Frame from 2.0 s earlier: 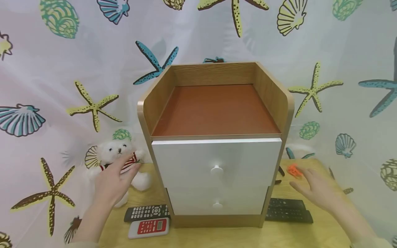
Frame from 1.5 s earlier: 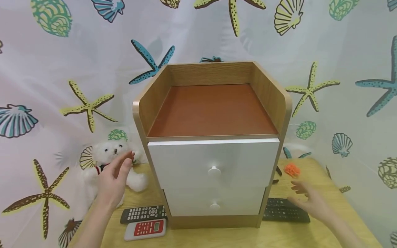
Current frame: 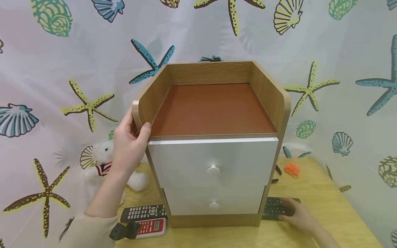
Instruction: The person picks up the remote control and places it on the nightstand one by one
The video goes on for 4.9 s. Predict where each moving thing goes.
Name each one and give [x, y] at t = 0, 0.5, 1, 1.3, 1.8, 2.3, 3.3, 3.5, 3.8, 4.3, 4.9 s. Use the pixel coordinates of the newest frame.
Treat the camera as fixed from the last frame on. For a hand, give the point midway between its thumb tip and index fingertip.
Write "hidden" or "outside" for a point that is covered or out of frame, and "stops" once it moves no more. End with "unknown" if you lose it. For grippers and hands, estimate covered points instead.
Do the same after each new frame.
long black remote control: [281, 214] [283, 213] [284, 213] [283, 213] [285, 212] [287, 211] [298, 216] [299, 209] [301, 203] [302, 191] [264, 164]
right hand: [260, 200] [260, 202] [259, 205] [259, 205] [261, 205] [264, 203] [276, 207] [277, 203] [278, 195] [278, 184] [244, 161]

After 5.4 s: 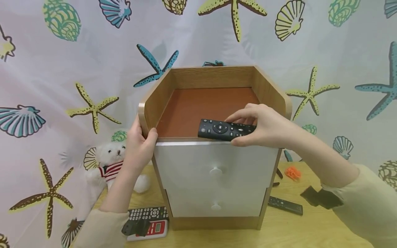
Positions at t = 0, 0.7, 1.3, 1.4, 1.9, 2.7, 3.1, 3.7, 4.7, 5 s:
long black remote control: [233, 132] [219, 116] [216, 117] [216, 117] [217, 114] stops
right hand: [216, 132] [198, 119] [196, 118] [196, 118] [197, 116] [196, 108] [209, 99] [265, 100] [274, 162] [269, 175]

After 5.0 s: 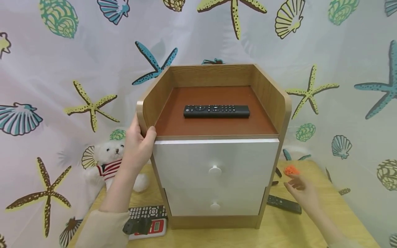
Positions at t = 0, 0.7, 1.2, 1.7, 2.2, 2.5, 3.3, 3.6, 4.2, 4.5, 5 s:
black remote control with green button: [284, 204] [284, 204] [282, 202] [282, 201] [281, 202] [281, 203] [281, 202] [282, 199] [283, 196] [286, 196] [296, 193]
right hand: [268, 174] [261, 187] [258, 192] [255, 192] [253, 193] [253, 194] [256, 194] [258, 192] [262, 192] [266, 191] [275, 188]

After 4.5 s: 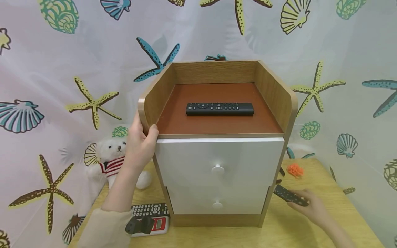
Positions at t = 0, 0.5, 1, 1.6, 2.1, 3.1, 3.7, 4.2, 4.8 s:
black remote control with green button: [291, 196] [303, 194] [308, 194] [303, 193] [276, 174] [220, 121] [216, 118] [216, 113] [217, 112]
right hand: [269, 190] [278, 187] [283, 186] [275, 187] [250, 172] [202, 122] [195, 119] [194, 114] [194, 113]

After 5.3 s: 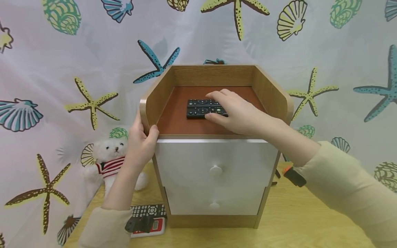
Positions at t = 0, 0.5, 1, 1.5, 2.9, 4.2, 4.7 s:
left hand: [149, 115] [149, 115] [149, 116] [150, 116] [142, 122] [137, 194] [143, 205]
right hand: [196, 109] [227, 100] [269, 100] [258, 114] [258, 120] stops

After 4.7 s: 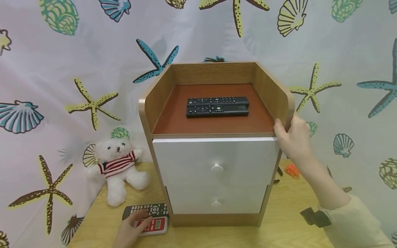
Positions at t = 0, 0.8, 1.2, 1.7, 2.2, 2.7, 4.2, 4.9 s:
red and white remote control: [148, 226] [150, 227] [150, 228] [150, 228] [151, 228] [149, 229] [145, 217] [155, 217]
left hand: [145, 204] [149, 212] [153, 213] [153, 215] [154, 217] [151, 217] [148, 206] [157, 206]

